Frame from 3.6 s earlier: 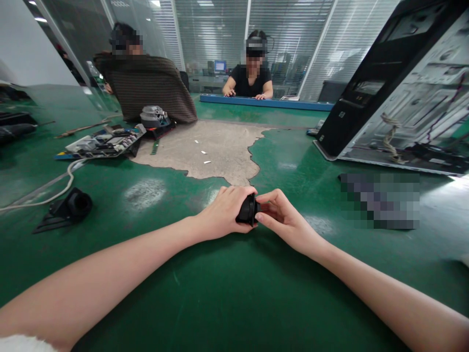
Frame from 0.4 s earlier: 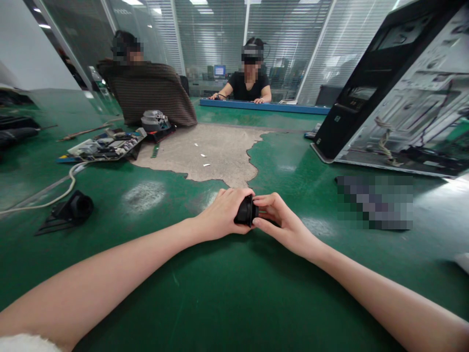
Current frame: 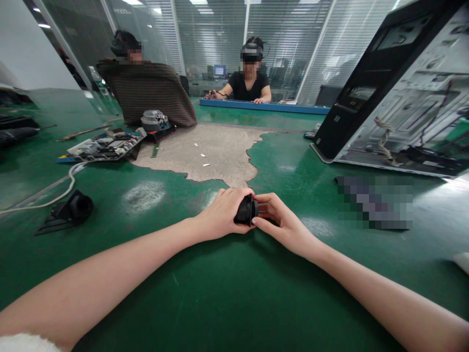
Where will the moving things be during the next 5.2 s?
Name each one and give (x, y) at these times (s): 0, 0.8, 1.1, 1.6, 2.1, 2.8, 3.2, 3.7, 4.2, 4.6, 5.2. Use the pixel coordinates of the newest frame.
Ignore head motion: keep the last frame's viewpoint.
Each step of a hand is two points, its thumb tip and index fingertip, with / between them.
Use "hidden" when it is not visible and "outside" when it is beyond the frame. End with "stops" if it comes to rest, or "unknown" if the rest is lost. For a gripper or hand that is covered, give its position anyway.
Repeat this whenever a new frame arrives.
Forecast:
right hand: (254, 221)/(253, 203) (256, 214)/(258, 202) (249, 221)/(256, 208) (253, 211)/(253, 206) (254, 215)/(251, 208) (255, 212)/(253, 208) (253, 217)/(251, 208) (254, 210)/(251, 204) (256, 212)/(254, 204) (254, 217)/(251, 206) (254, 218)/(252, 207)

